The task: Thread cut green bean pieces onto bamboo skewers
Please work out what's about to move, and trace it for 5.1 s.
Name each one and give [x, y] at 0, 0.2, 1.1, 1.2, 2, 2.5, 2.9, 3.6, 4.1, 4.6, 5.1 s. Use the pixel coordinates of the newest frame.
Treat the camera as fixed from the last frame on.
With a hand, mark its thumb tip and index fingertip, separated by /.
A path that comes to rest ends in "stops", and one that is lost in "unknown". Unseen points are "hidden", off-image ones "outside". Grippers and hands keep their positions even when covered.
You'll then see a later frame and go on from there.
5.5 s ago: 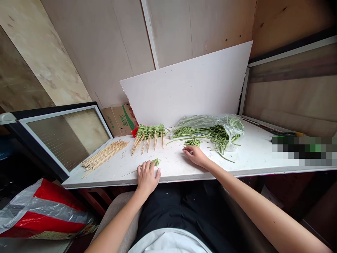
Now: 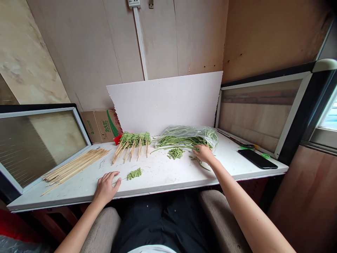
right hand: [195, 149]/[195, 146] [204, 146]/[199, 139] [206, 146]/[206, 151] [204, 147]/[205, 152] unknown

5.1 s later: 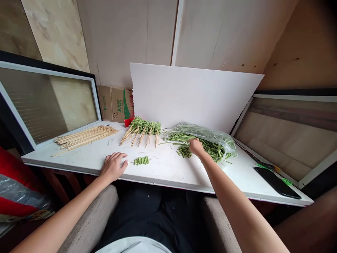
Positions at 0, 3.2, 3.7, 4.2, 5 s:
long green bean: hidden hidden [189, 115] [172, 92] [165, 141]
left hand: [126, 160]/[127, 157] [153, 212]/[153, 216] [153, 213]/[152, 216] [155, 206]/[153, 208] [141, 130]/[145, 128]

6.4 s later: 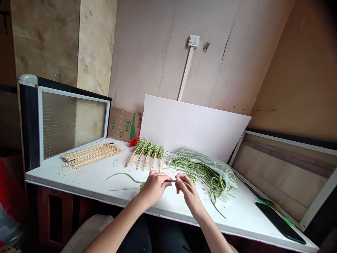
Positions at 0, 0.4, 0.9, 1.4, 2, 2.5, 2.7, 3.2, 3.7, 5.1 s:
long green bean: [143, 183] [137, 180] [136, 180] [136, 181] [135, 182] [135, 183] [136, 182] [133, 180] [133, 179] [139, 179]
left hand: [171, 182]/[174, 181] [160, 172]/[163, 171] [160, 173]/[163, 172] [160, 172]/[164, 172] [167, 180]/[171, 181] [163, 181]/[169, 187] [163, 183]/[170, 189] [166, 179]/[169, 181] [168, 181]/[169, 180] [168, 189]/[167, 184]
right hand: [178, 178]/[176, 178] [182, 177]/[182, 174] [181, 182]/[181, 179] [182, 179]/[179, 177] [173, 186]/[170, 185] [173, 189]/[171, 191] [173, 189]/[171, 191] [183, 181]/[182, 182] [193, 182]/[195, 187] [172, 188]/[169, 186]

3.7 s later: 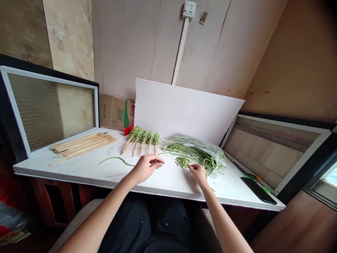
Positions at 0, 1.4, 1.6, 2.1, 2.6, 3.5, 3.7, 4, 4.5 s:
left hand: [163, 164]/[164, 163] [164, 171]/[163, 167] [164, 171]/[162, 170] [162, 173]/[162, 175] [160, 173]/[161, 177] [161, 169]/[165, 169] [161, 170]/[165, 163] [162, 172]/[165, 165] [161, 171]/[161, 171]
right hand: [187, 164]/[189, 169] [167, 170]/[164, 168] [165, 172]/[165, 170] [165, 173]/[165, 173] [166, 174]/[164, 176] [170, 173]/[169, 170] [164, 177]/[163, 171] [164, 173]/[162, 171] [166, 171]/[165, 169]

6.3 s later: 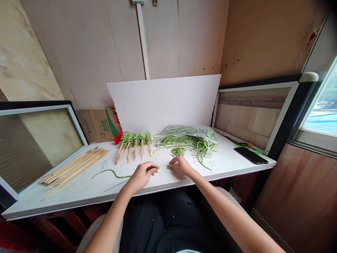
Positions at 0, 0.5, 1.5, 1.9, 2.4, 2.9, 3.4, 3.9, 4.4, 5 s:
long green bean: [121, 177] [121, 177] [121, 179] [123, 176] [122, 177] [121, 177] [122, 179] [123, 177] [128, 170] [127, 171]
left hand: [156, 168]/[159, 169] [156, 169]/[158, 161] [157, 170]/[159, 172] [157, 173]/[162, 178] [157, 169]/[159, 169] [153, 168]/[159, 166] [156, 170]/[158, 162] [157, 170]/[159, 171] [156, 175]/[160, 179] [155, 176]/[159, 180]
right hand: [169, 164]/[169, 165] [162, 173]/[160, 165] [158, 170]/[159, 169] [159, 174]/[160, 175] [169, 161]/[168, 163] [167, 160]/[169, 164] [159, 167]/[158, 168] [159, 169]/[159, 169] [161, 173]/[159, 176] [163, 173]/[160, 176]

